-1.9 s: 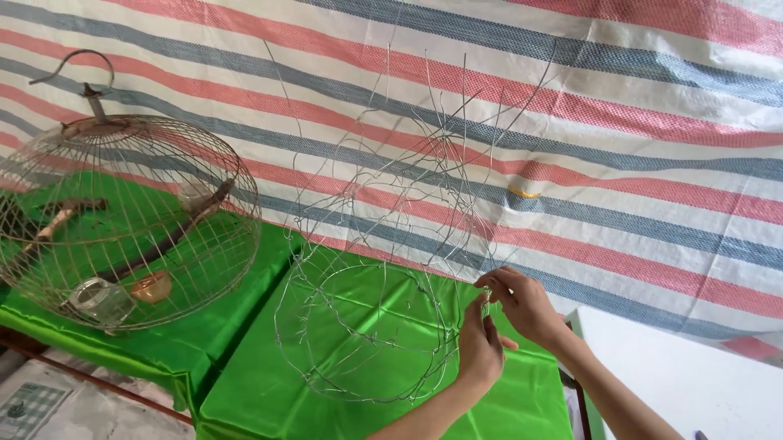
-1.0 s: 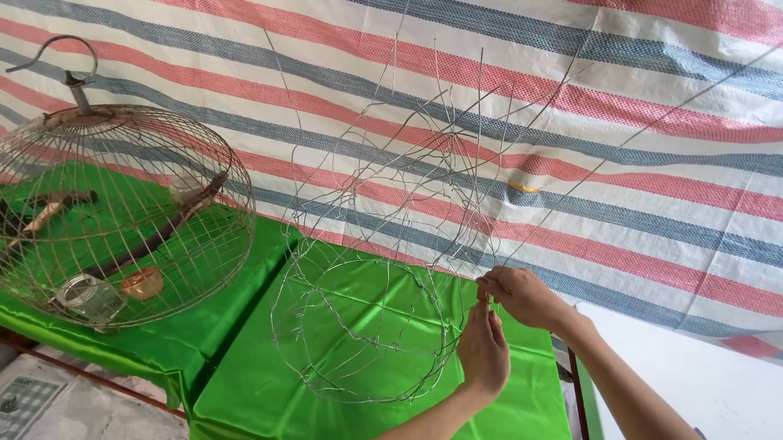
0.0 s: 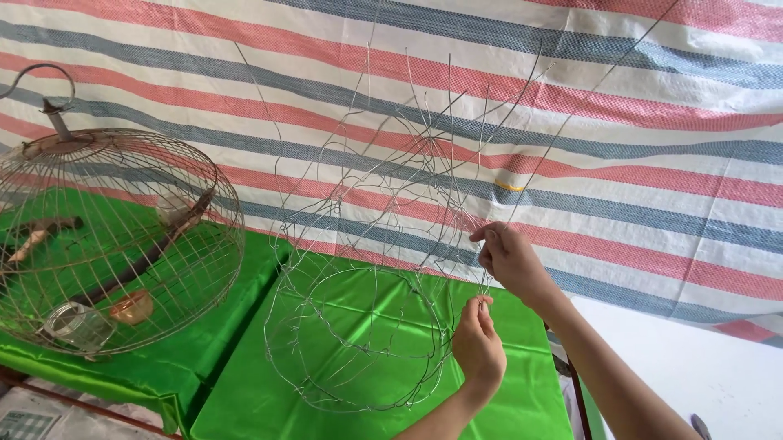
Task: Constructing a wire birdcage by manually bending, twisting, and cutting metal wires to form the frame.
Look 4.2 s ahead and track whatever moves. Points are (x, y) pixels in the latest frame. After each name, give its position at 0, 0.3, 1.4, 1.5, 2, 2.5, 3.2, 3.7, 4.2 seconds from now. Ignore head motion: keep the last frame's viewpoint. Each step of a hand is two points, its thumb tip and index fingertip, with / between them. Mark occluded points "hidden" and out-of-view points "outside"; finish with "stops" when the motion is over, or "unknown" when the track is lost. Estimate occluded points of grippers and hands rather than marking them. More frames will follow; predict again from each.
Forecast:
unfinished silver wire cage frame: (371, 271) (369, 270) (394, 260) (394, 260) (394, 260) (377, 270) stops
red-handled pliers: (700, 428) (700, 428) (700, 428) (700, 428) outside (535, 351) (489, 325) (493, 330) (485, 324)
left hand: (479, 308)/(490, 303) (477, 305)/(489, 305) (432, 350)/(446, 330) (415, 351)/(431, 341) (422, 367)/(439, 360) (488, 287)/(479, 255) (497, 276)/(481, 287) (496, 273)/(478, 284) (497, 265)/(478, 281)
right hand: (489, 233)/(475, 244) (500, 231)/(484, 240) (638, 346)/(633, 342) (700, 397)/(696, 407) outside (535, 386)/(510, 360) (515, 348)/(474, 337) (512, 348)/(468, 334) (502, 344)/(463, 331)

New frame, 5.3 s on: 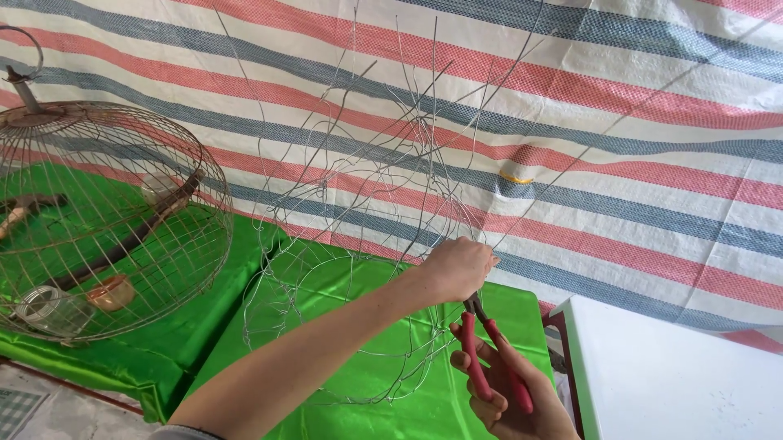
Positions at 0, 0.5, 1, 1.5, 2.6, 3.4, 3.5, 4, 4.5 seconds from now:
red-handled pliers: (483, 335) (486, 334) (482, 337) (468, 338) (489, 353) (537, 324) (541, 313) (552, 339) (538, 327)
left hand: (493, 263)/(476, 281) (502, 259)/(480, 279) (506, 254)/(482, 272) (505, 257)/(482, 283) (509, 259)/(490, 274) (520, 270)/(519, 261) (505, 272)/(504, 246) (488, 369)/(466, 311) (489, 325)/(475, 294)
right hand: (495, 341)/(452, 330) (495, 332)/(455, 340) (491, 337)/(451, 344) (469, 345)/(437, 355) (482, 375)/(444, 352) (535, 345)/(548, 328) (541, 333)/(561, 331) (575, 359)/(593, 353) (552, 349)/(572, 319)

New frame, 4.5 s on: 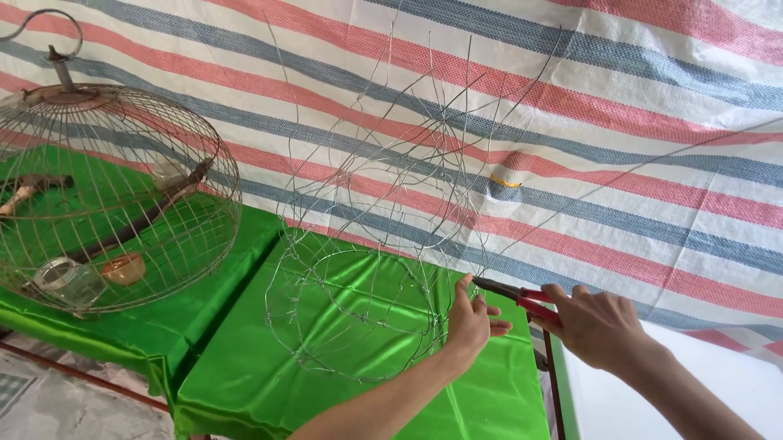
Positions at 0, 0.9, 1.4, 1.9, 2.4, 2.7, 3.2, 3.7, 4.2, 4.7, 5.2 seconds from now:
red-handled pliers: (524, 299) (519, 313) (510, 312) (512, 318) stops
left hand: (481, 300)/(470, 274) (476, 291)/(487, 282) (480, 293)/(489, 298) stops
right hand: (535, 320)/(552, 296) (527, 335)/(559, 327) (515, 331)/(550, 320) (508, 334)/(557, 319) (526, 333)/(560, 313) (522, 332)/(558, 321) (511, 332)/(555, 322) (528, 333)/(556, 308) (514, 335)/(556, 321) (509, 337)/(541, 334) (509, 342)/(536, 342)

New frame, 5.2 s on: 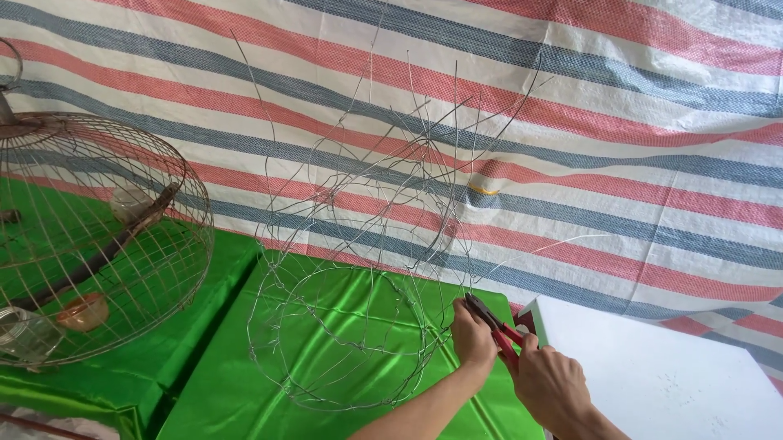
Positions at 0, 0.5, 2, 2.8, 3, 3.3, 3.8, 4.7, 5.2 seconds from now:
red-handled pliers: (500, 331) (510, 333) (498, 334) (508, 333) (504, 329) (496, 322) (491, 321) (493, 328) (526, 329)
left hand: (468, 310)/(477, 309) (469, 310)/(479, 310) (467, 304)/(481, 311) (464, 299)/(480, 300) (465, 300)/(479, 298) (465, 300)/(479, 298) (468, 300)/(479, 300) (468, 302)/(480, 297) (473, 301)/(466, 284)
right hand: (506, 357)/(531, 354) (510, 356)/(541, 339) (496, 354)/(521, 371) (504, 356)/(538, 361) (501, 355)/(536, 363) (499, 348)/(526, 360) (516, 361)/(519, 361) (490, 343)/(509, 373) (522, 346)/(544, 379)

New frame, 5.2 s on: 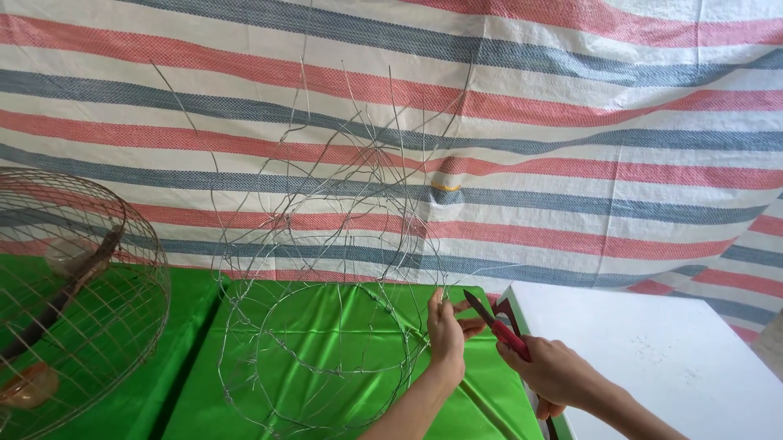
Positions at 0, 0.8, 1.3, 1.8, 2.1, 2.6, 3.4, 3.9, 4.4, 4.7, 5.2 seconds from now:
red-handled pliers: (499, 329) (516, 322) (561, 348) (592, 365) (610, 374) (610, 374) hidden hidden hidden hidden hidden
left hand: (446, 306)/(438, 289) (451, 310)/(446, 289) (449, 313)/(447, 304) (438, 315)/(442, 304) (443, 314)/(447, 304) (442, 323)/(452, 312) (440, 326)/(431, 293) (442, 318)/(424, 288) (447, 310)/(441, 305) (440, 315)/(444, 319) (437, 313)/(433, 295)
right hand: (499, 345)/(525, 375) (521, 345)/(534, 357) unknown

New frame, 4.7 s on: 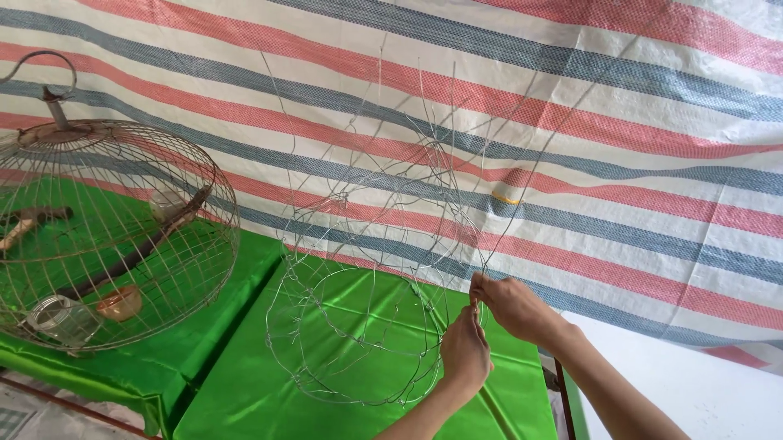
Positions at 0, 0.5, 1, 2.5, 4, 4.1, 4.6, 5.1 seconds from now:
unfinished silver wire cage frame: (374, 269) (373, 266) (375, 269) (378, 275) (388, 284) (386, 283) (387, 278) (384, 277)
left hand: (475, 321)/(479, 326) (473, 318)/(472, 299) (471, 329)/(468, 296) (482, 342)/(468, 311) (475, 243)/(493, 246) (465, 234)/(488, 236) (295, 195)/(307, 195) (295, 243)/(308, 242)
right hand: (475, 293)/(478, 300) (492, 272)/(482, 285) (479, 270)/(473, 245) (441, 252)/(444, 262) (445, 258)/(435, 250) (447, 259)/(439, 252) (448, 263)/(439, 257) (446, 263)/(440, 259)

